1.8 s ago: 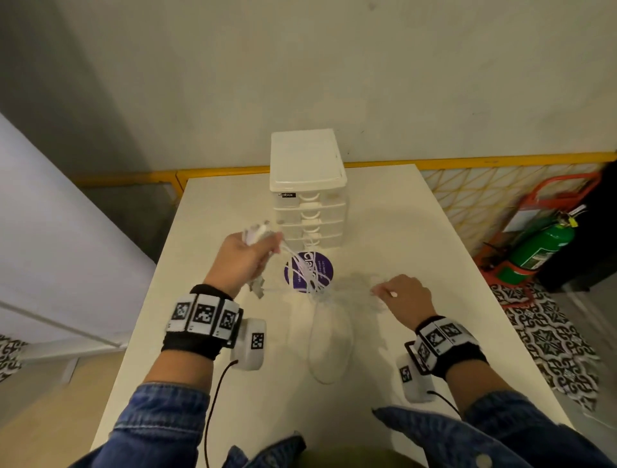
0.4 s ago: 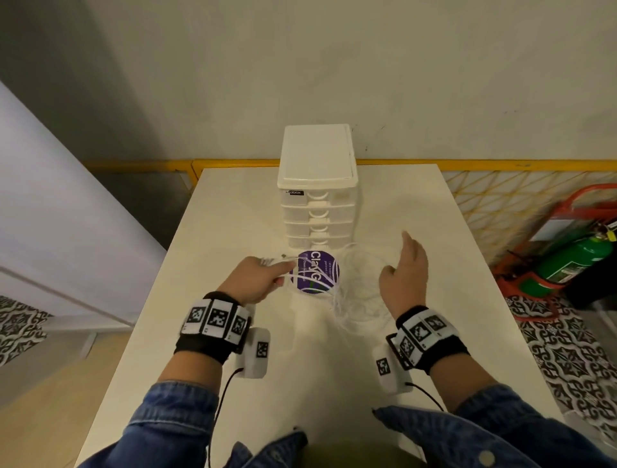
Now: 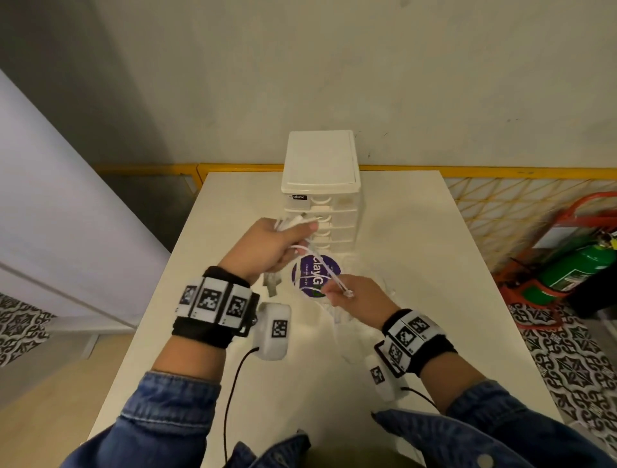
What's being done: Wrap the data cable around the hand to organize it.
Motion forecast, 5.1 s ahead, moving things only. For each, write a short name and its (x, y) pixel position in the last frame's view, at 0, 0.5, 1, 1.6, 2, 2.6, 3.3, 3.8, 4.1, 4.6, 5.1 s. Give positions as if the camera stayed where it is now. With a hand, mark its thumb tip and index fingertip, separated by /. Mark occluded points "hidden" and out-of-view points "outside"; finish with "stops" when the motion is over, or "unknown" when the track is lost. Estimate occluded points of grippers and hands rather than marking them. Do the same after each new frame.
white data cable bunch: (308, 251) (340, 280) (310, 252) (276, 259) (315, 277) (313, 276) (321, 283) (297, 276) (306, 284) (280, 276) (312, 272)
left hand: (318, 226)/(305, 251) (343, 307)/(321, 318) (278, 195)/(293, 218) (275, 203)/(279, 212) (327, 257)/(301, 284) (310, 259)/(288, 273) (329, 297)/(318, 295) (296, 259)/(275, 273) (315, 286)/(306, 287) (270, 258)/(260, 272) (314, 260)/(309, 279)
right hand: (327, 293)/(324, 294) (375, 247)/(369, 250) (325, 300)/(326, 276) (304, 294)/(291, 284) (321, 277)/(318, 274) (345, 268)/(347, 268) (342, 263)/(340, 263) (384, 229)/(379, 223) (411, 207)/(407, 201) (430, 219)/(425, 215) (318, 284)/(313, 280)

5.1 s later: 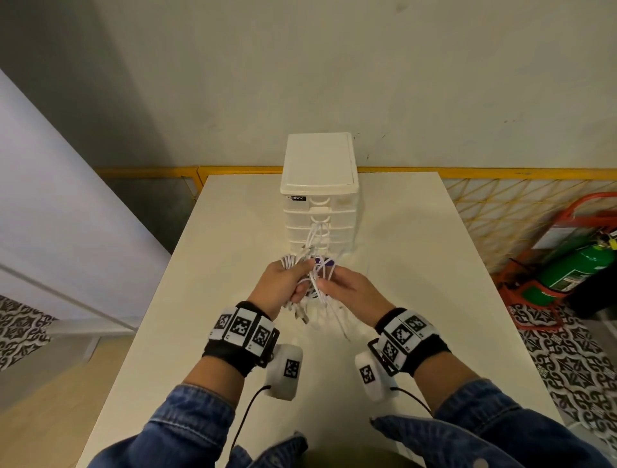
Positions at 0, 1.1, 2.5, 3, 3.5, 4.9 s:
white data cable bunch: (310, 272) (266, 261) (292, 272) (290, 269) (300, 274) (307, 284)
left hand: (313, 260)/(308, 278) (250, 250)/(253, 258) (289, 262)/(271, 280) (300, 266)/(274, 282) (311, 281)/(294, 272) (315, 282)/(313, 270)
right hand: (317, 284)/(312, 280) (370, 282)/(364, 281) (340, 270)/(348, 276) (324, 269)/(310, 267) (326, 286)/(329, 293) (325, 276)/(319, 269)

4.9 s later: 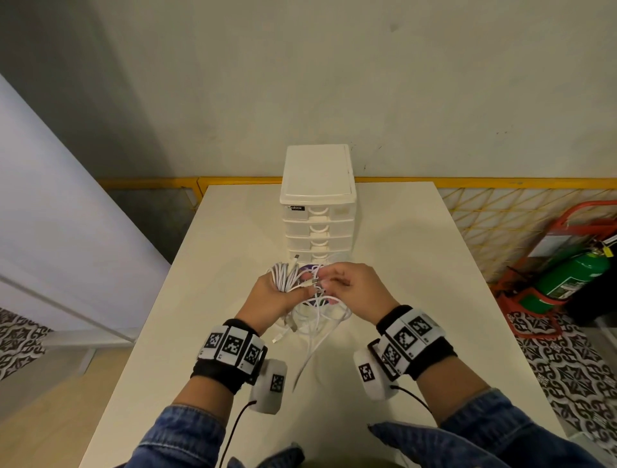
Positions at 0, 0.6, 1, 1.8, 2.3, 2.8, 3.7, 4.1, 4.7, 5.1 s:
white data cable bunch: (307, 292) (303, 277) (290, 283) (302, 285) (305, 285) (305, 315) (300, 321) (304, 318) (292, 309) (284, 312)
left hand: (314, 290)/(312, 279) (287, 279)/(272, 288) (250, 274)/(239, 285) (300, 267)/(291, 280) (290, 295)/(264, 300) (280, 276)/(271, 293) (292, 301)/(271, 321) (304, 332)/(285, 332) (287, 318)/(285, 320) (269, 320)/(265, 323)
right hand: (324, 284)/(317, 277) (360, 253)/(358, 251) (391, 255)/(412, 237) (329, 274)/(328, 256) (387, 263)/(376, 258) (387, 278)/(383, 267) (358, 345)/(336, 344) (330, 365)/(329, 366) (304, 337)/(314, 338) (318, 333)/(317, 331)

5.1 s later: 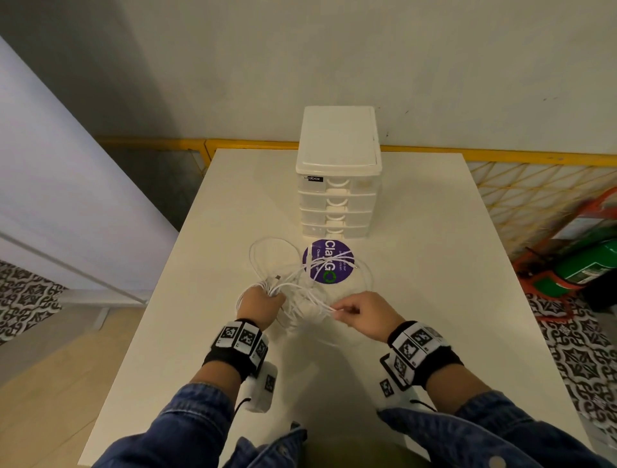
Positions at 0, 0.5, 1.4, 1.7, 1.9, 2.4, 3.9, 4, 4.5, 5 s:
white data cable bunch: (297, 290) (290, 274) (297, 293) (298, 289) (289, 280) (282, 273) (294, 283) (292, 284) (281, 273) (272, 270)
left hand: (280, 296)/(277, 300) (262, 268)/(260, 283) (277, 291)/(266, 298) (280, 280)/(272, 291) (263, 278)/(257, 285) (236, 271)/(228, 282) (273, 277)/(267, 287) (278, 271)/(272, 281) (236, 259)/(227, 274) (223, 257)/(222, 267)
right hand: (332, 313)/(330, 311) (341, 313)/(352, 317) (395, 282)/(386, 262) (336, 303)/(339, 312) (367, 273)/(356, 276) (444, 276)/(427, 280) (348, 267)/(352, 240) (317, 298)/(319, 270) (368, 307)/(363, 309) (355, 331)/(352, 302)

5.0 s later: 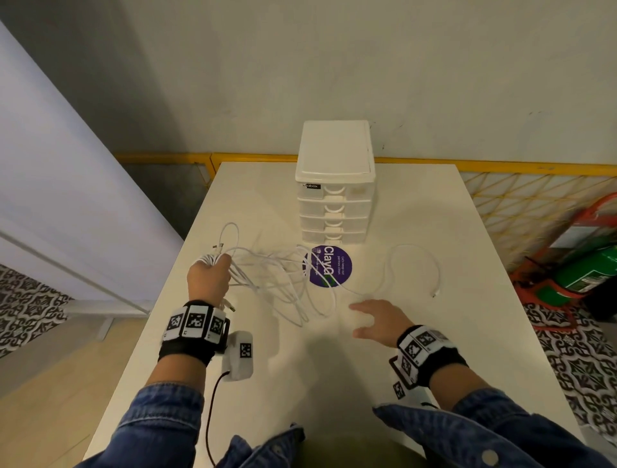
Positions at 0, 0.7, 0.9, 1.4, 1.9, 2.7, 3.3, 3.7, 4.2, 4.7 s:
white data cable bunch: (273, 271) (276, 280) (274, 279) (277, 274) (293, 277) (281, 266) (280, 266) (288, 268) (276, 273) (294, 274)
left hand: (226, 259)/(225, 268) (240, 265)/(233, 273) (227, 264)/(226, 274) (239, 264)/(236, 273) (296, 264)/(284, 288) (250, 254)/(243, 262) (262, 259)/(256, 269) (282, 262)/(273, 273) (235, 266)/(230, 280) (283, 261)/(272, 270)
right hand: (352, 332)/(350, 304) (314, 335)/(309, 329) (330, 327)/(333, 325) (374, 309)/(389, 290) (298, 294)/(290, 279) (376, 291)/(376, 308) (377, 303)/(391, 258) (342, 276)/(320, 252) (378, 259)/(380, 261) (387, 275)/(384, 246)

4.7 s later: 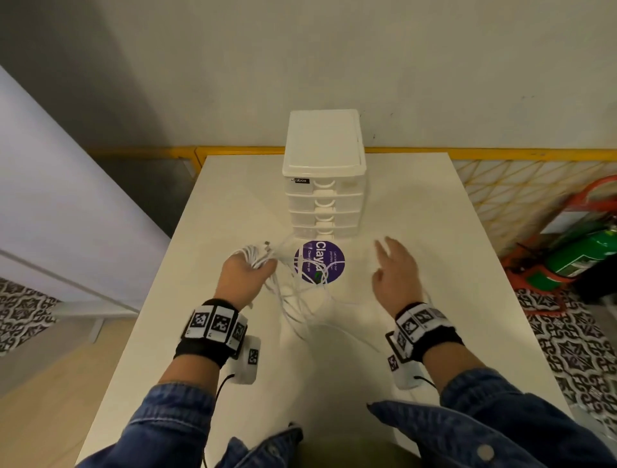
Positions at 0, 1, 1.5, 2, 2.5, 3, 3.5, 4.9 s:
white data cable bunch: (284, 273) (240, 277) (280, 266) (285, 254) (277, 244) (263, 260) (271, 267) (292, 281)
left hand: (272, 260)/(261, 271) (204, 268)/(200, 280) (262, 246)/(248, 273) (271, 228)/(279, 247) (238, 226)/(225, 246) (243, 230)/(243, 248) (257, 246)/(259, 264) (256, 253)/(259, 269)
right hand: (380, 270)/(377, 241) (438, 258)/(436, 265) (368, 277)/(372, 253) (300, 298)/(306, 266) (377, 250)/(370, 248) (397, 273)/(412, 263) (324, 253)/(323, 239) (385, 305)/(384, 295)

